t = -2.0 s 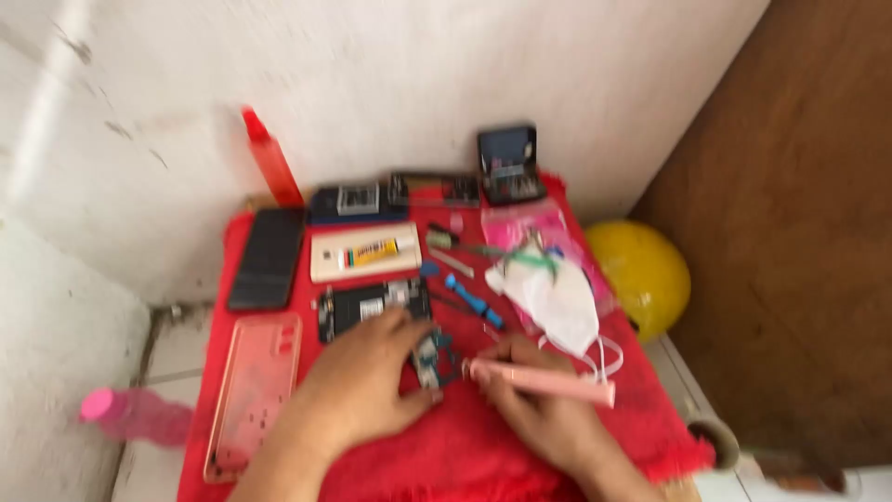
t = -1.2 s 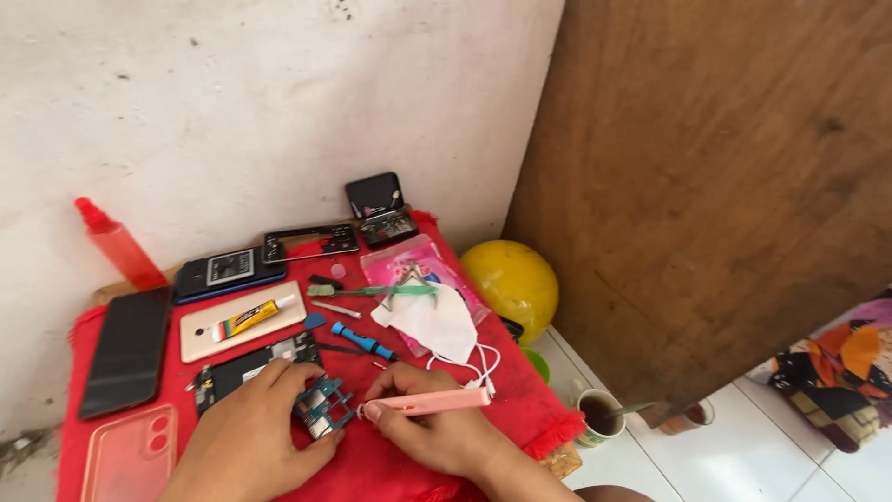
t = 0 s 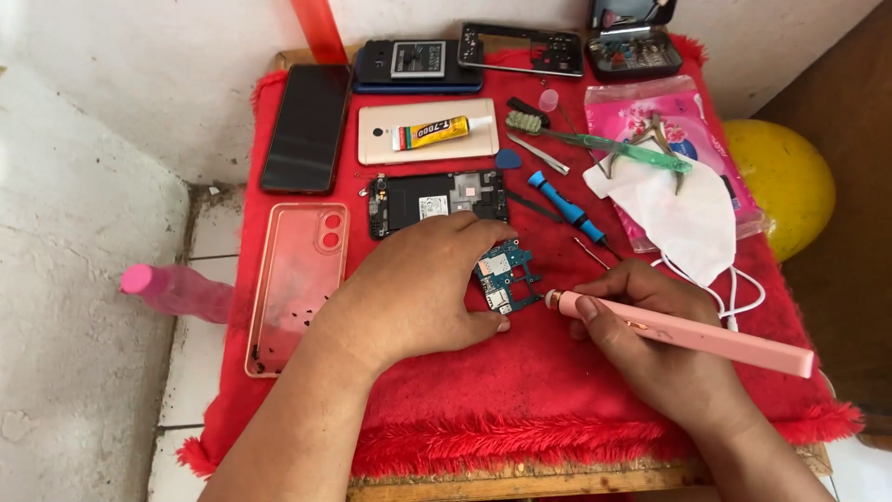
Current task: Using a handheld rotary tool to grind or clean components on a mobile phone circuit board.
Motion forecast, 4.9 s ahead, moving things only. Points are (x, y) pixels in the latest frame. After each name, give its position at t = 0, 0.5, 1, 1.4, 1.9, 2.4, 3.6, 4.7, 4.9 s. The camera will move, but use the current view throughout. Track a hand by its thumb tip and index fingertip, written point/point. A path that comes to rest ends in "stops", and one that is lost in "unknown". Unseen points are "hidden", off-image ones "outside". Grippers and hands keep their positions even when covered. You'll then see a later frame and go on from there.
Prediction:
pink handheld rotary tool: (679, 332) (663, 331) (661, 333) (654, 339) (658, 319) stops
left hand: (504, 329)/(514, 233) (496, 331)/(503, 239) (494, 335)/(503, 236) (489, 343)/(504, 237) (502, 332)/(502, 239) stops
right hand: (579, 301)/(573, 305) (564, 307)/(561, 306) (563, 306)/(560, 307) (565, 317)/(565, 286) (567, 299)/(559, 294) (567, 298)/(562, 294) (569, 296)/(563, 292) (562, 301)/(556, 289) (562, 301)/(555, 287)

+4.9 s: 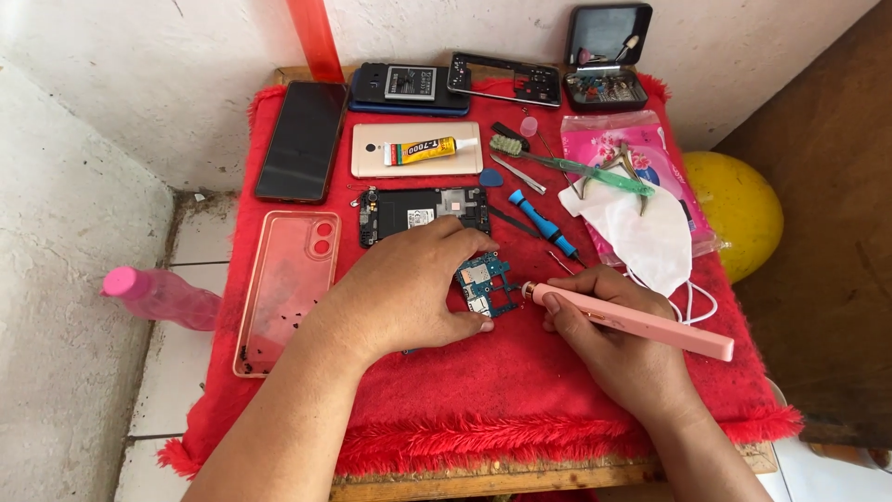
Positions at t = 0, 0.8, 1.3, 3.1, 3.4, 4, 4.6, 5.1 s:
pink handheld rotary tool: (627, 319) (625, 319) (627, 321) (573, 269) (637, 348) (614, 268) stops
blue phone circuit board: (485, 286) (485, 285) (487, 285) (466, 243) (466, 243) (485, 288) stops
right hand: (545, 302)/(540, 290) (545, 303)/(539, 293) (548, 303)/(537, 291) (519, 247)/(520, 214) (549, 297)/(558, 278) (526, 271)/(522, 286) (517, 287)/(521, 292) (519, 285)/(522, 289)

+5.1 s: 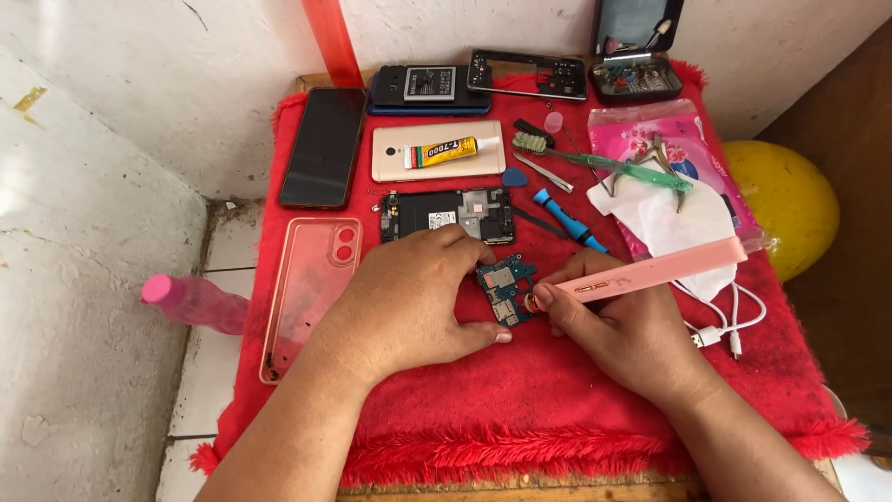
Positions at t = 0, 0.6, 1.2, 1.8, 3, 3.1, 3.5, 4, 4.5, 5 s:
pink handheld rotary tool: (638, 275) (636, 271) (636, 267) (638, 275) (638, 267) (638, 278) (639, 279) (632, 284) stops
left hand: (507, 339)/(487, 258) (493, 349)/(489, 258) (497, 350)/(490, 259) (492, 351)/(485, 261) stops
right hand: (540, 290)/(544, 294) (540, 292)/(542, 293) (544, 291)/(541, 291) (538, 286)/(542, 295) (540, 293)/(541, 293) (541, 293)/(544, 295) (537, 300)/(540, 301) (533, 306)/(535, 301) (531, 308)/(529, 303) (527, 311)/(525, 303)

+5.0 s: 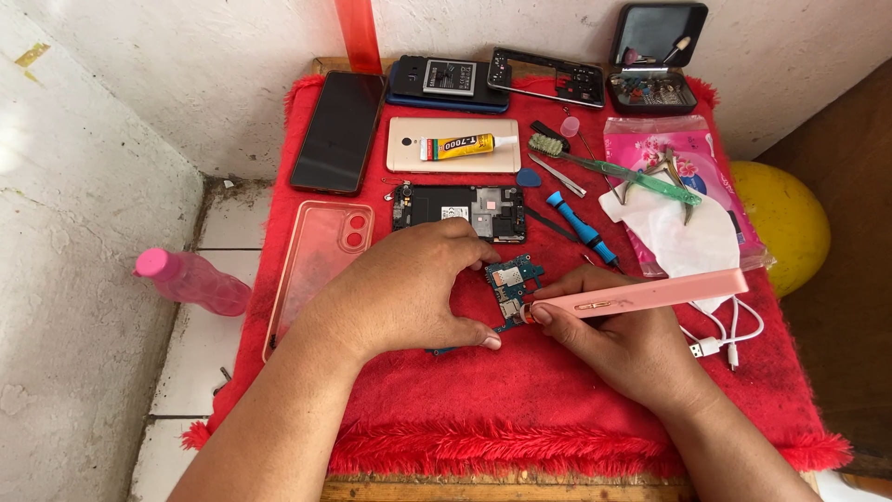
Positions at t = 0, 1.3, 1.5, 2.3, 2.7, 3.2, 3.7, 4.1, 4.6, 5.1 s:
pink handheld rotary tool: (637, 296) (627, 309) (679, 335) (586, 400) (591, 404) (585, 396) stops
blue phone circuit board: (511, 290) (510, 288) (515, 294) (525, 262) (525, 263) stops
left hand: (497, 350)/(500, 257) (501, 291)/(494, 263) (507, 289)/(496, 265) (517, 252)/(493, 259) (516, 254)/(495, 261) (516, 256)/(494, 262) (516, 258)/(504, 240) (514, 263)/(513, 228) stops
right hand: (537, 311)/(534, 303) (535, 324)/(530, 308) (560, 309)/(563, 281) (538, 367)/(555, 325) (536, 363)/(546, 323) stops

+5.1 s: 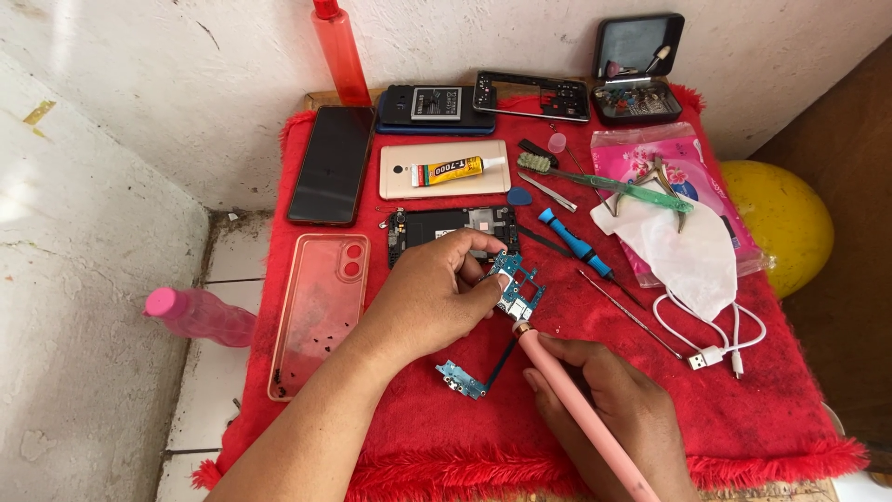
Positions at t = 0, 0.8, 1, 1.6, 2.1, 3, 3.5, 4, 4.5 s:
pink handheld rotary tool: (585, 416) (715, 343) (639, 285) (620, 258) (608, 264) stops
blue phone circuit board: (514, 289) (511, 326) (499, 320) (516, 316) stops
left hand: (503, 281)/(506, 253) (510, 304)/(520, 287) (491, 335)/(506, 271) (486, 361)/(517, 274) (490, 363)/(495, 285) (483, 360)/(494, 288) stops
right hand: (530, 385)/(537, 341) (607, 347)/(594, 321) (564, 305)/(553, 311) (553, 279)/(553, 305) (542, 283)/(542, 303) (541, 284)/(537, 306) (542, 284)/(540, 306) (540, 287)/(534, 309) (537, 291)/(529, 309)

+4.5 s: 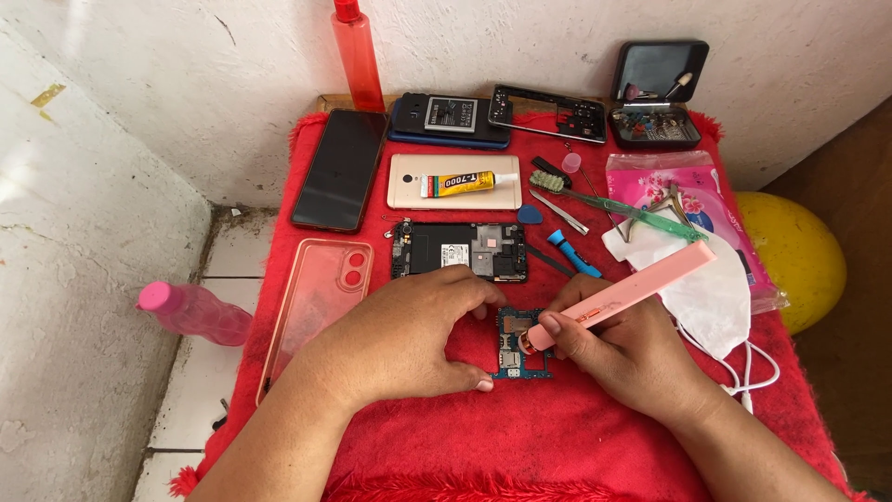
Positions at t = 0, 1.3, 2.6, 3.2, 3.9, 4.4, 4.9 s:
pink handheld rotary tool: (619, 296) (615, 305) (624, 301) (620, 303) (621, 301) (631, 295) (588, 371)
left hand: (481, 385)/(503, 307) (489, 385)/(504, 307) (487, 384)/(504, 308) (488, 385)/(505, 308) (489, 386)/(507, 311) (489, 387)/(504, 308) (465, 411)/(484, 338)
right hand: (545, 317)/(535, 334) (537, 331)/(529, 336) (546, 323)/(531, 330) (540, 324)/(529, 329) (539, 324)/(530, 329) (554, 312)/(539, 319) (529, 383)/(530, 324)

